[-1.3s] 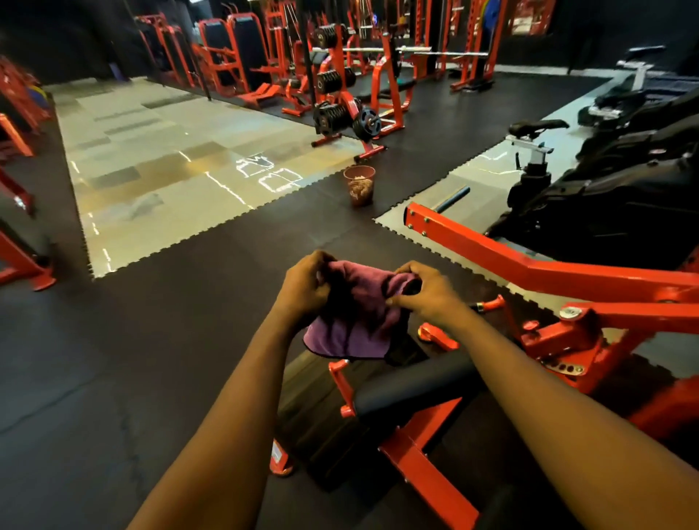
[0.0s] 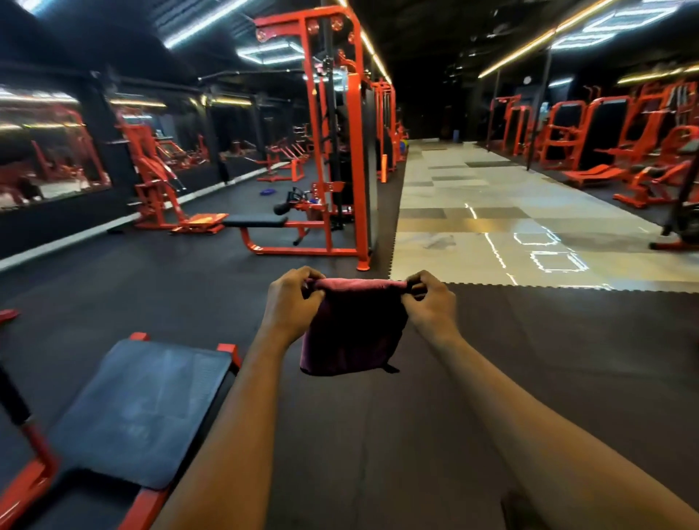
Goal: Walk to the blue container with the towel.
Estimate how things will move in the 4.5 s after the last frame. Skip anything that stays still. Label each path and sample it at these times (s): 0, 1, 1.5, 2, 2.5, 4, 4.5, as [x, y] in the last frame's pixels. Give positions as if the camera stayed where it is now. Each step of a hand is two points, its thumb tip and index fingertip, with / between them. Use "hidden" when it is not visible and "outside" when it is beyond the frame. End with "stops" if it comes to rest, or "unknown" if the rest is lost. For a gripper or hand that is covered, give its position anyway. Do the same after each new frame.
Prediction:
pink towel with black trim: [353, 326] [268, 234] [255, 224] [234, 207] [223, 195] [186, 177] [182, 174]
left hand: [318, 291]/[322, 281] [237, 204]/[235, 207] [230, 205]/[229, 202] [213, 192]/[211, 195] [206, 186]/[203, 187] [174, 171]/[173, 172] [173, 167]/[172, 168]
right hand: [404, 297]/[403, 288] [286, 220]/[287, 220] [269, 200]/[269, 205] [247, 191]/[248, 195] [232, 181]/[233, 185] [193, 170]/[194, 172] [191, 167]/[191, 169]

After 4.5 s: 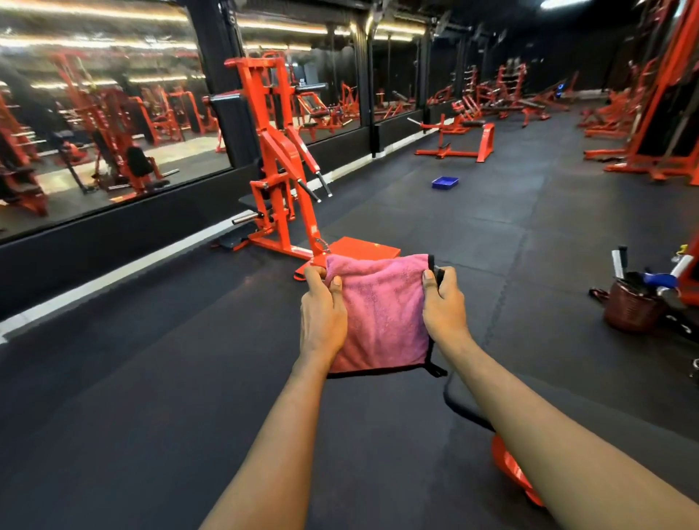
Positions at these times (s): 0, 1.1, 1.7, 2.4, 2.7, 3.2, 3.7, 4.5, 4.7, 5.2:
pink towel with black trim: [379, 314] [411, 164] [448, 138] [472, 123] [487, 112] [492, 109] [498, 105] [493, 98] [487, 100] [471, 104]
left hand: [335, 272]/[329, 272] [397, 148]/[395, 149] [436, 125]/[435, 128] [464, 111]/[463, 114] [478, 103]/[477, 106] [485, 101]/[484, 103] [492, 98]/[491, 100] [486, 93]/[485, 95] [481, 95]/[480, 97] [464, 100]/[464, 102]
right hand: [428, 266]/[428, 277] [436, 150]/[434, 157] [467, 126]/[467, 131] [489, 111]/[488, 115] [502, 103]/[501, 107] [505, 99]/[505, 103] [510, 97]/[509, 100] [502, 92]/[501, 95] [495, 94]/[495, 96] [473, 100]/[474, 102]

